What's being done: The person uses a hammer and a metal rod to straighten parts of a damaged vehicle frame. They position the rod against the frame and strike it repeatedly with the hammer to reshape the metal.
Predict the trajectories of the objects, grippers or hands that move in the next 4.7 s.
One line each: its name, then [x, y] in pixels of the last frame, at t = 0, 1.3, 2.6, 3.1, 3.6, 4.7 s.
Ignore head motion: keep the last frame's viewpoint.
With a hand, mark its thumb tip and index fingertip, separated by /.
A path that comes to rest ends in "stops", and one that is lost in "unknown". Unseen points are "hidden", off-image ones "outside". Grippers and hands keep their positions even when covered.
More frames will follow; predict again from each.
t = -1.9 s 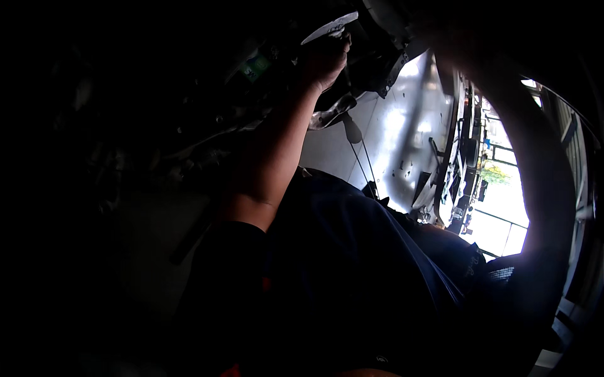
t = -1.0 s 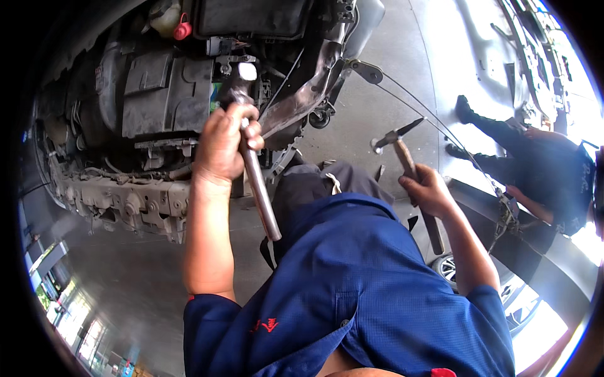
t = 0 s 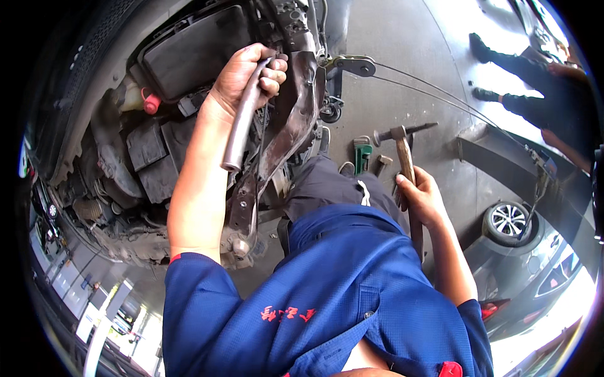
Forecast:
steel hammer with metal pipe handle: [250, 99] [246, 104] [275, 110] [278, 115] [280, 114] [274, 113]
wooden-handled pick hammer: [411, 188] [340, 119] [339, 111] [413, 111] [329, 113] [365, 113]
left hand: [271, 48]/[288, 57] [276, 65]/[285, 69] [288, 87]/[287, 89] stops
right hand: [397, 177]/[399, 180] [330, 114]/[327, 116] [329, 119]/[326, 119] [402, 105]/[392, 105] [314, 122]/[321, 116] [345, 111]/[341, 117]

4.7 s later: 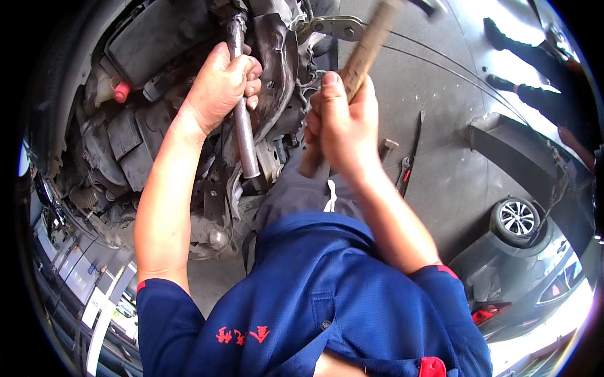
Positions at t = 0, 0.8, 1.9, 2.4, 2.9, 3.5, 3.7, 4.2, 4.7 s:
steel hammer with metal pipe handle: [239, 85] [244, 83] [257, 78] [254, 79] [248, 79] [240, 88] [252, 85] [248, 91] [249, 92]
wooden-handled pick hammer: [351, 80] [348, 95] [284, 105] [337, 78] [377, 80] [337, 74] [350, 73] [339, 72] [337, 66]
left hand: [254, 54]/[254, 51] [258, 52]/[256, 52] [267, 49]/[264, 52] [262, 48]/[260, 51] [261, 48]/[262, 47] [248, 45]/[255, 48] [254, 45]/[261, 44] [259, 66]/[258, 63] [258, 67]/[259, 66]
right hand: [322, 78]/[321, 86] [320, 81]/[316, 80] [260, 97]/[267, 106] [323, 87]/[326, 88] [366, 70]/[360, 81] [323, 85]/[326, 90] [334, 81]/[338, 88] [327, 86]/[326, 89] [326, 81]/[325, 86]

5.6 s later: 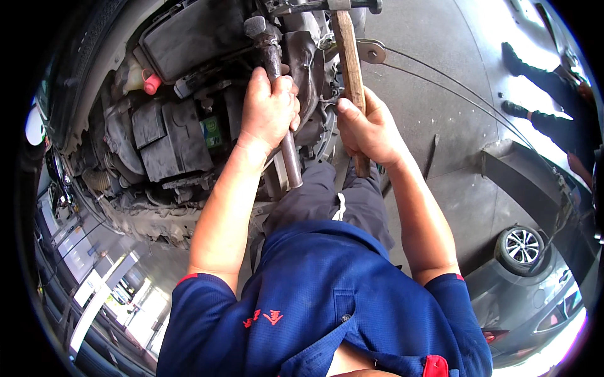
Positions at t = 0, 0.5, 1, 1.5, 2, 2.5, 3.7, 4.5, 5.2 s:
steel hammer with metal pipe handle: [281, 100] [283, 98] [282, 105] [286, 97] [281, 97] [289, 99] [296, 93] [286, 95] [288, 99]
wooden-handled pick hammer: [354, 85] [426, 98] [410, 99] [383, 86] [353, 90] [374, 86] [367, 83] [340, 103] [427, 104]
left hand: [289, 78]/[288, 71] [293, 73]/[293, 68] [287, 82]/[283, 82] [291, 78]/[289, 78] [285, 72]/[278, 78] [290, 78]/[288, 78] [302, 73]/[278, 69] [293, 78]/[282, 82] [290, 78]/[275, 82]
right hand: [340, 101]/[339, 101] [423, 88]/[414, 94] [395, 102]/[395, 112] [369, 101]/[370, 103] [338, 107]/[347, 109] [357, 108]/[362, 108] [346, 108]/[355, 105] [341, 108]/[347, 107] [405, 102]/[410, 107]

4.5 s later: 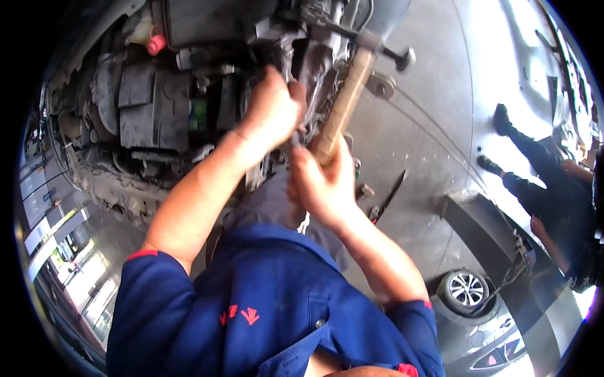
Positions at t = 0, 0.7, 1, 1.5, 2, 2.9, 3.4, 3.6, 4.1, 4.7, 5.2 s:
steel hammer with metal pipe handle: [283, 99] [284, 104] [281, 101] [277, 99] [279, 101] [194, 183] [314, 180] [299, 144] [223, 133] [233, 145] [264, 163]
wooden-handled pick hammer: [335, 124] [417, 151] [358, 119] [357, 113] [399, 128] [415, 148] [418, 158] [435, 153] [527, 136] [412, 36] [406, 28]
left hand: [296, 85]/[284, 85] [294, 84]/[277, 82] [293, 83]/[274, 74] [288, 81]/[274, 78] [292, 84]/[277, 76] [216, 185]/[208, 171] [329, 192]/[326, 172] [323, 157]/[320, 164] [253, 142]/[246, 143] [267, 133]/[257, 151] [292, 163]/[279, 146]
right hand: [335, 131]/[340, 130] [398, 143]/[399, 148] [330, 136]/[337, 128] [334, 135]/[339, 124] [364, 138]/[369, 142] [389, 141]/[397, 140] [398, 140]/[394, 133] [422, 110]/[418, 106] [565, 100]/[517, 57] [415, 9]/[395, 14] outside/[384, 10]

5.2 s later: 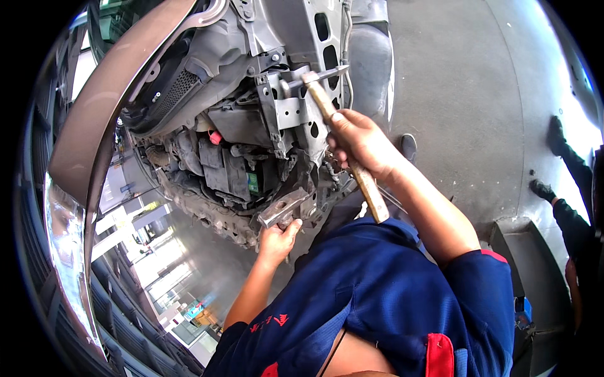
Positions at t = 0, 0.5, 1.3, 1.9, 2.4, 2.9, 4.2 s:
steel hammer with metal pipe handle: [283, 221] [286, 219] [381, 251] [399, 273] [412, 256] [419, 251] [425, 248]
wooden-handled pick hammer: [343, 141] [298, 184] [391, 262] [397, 274] [409, 259] [417, 253] [428, 244]
left hand: [298, 222]/[293, 211] [299, 227]/[296, 217] [291, 159]/[298, 142] [297, 86]/[293, 74] [276, 107]/[288, 79] [273, 115]/[287, 76] [281, 96]/[264, 88]
right hand: [336, 116]/[329, 127] [290, 175]/[290, 175] [374, 266]/[374, 249] [398, 266]/[397, 268] [409, 251]/[409, 251] [417, 244]/[417, 246] [422, 238]/[421, 242]

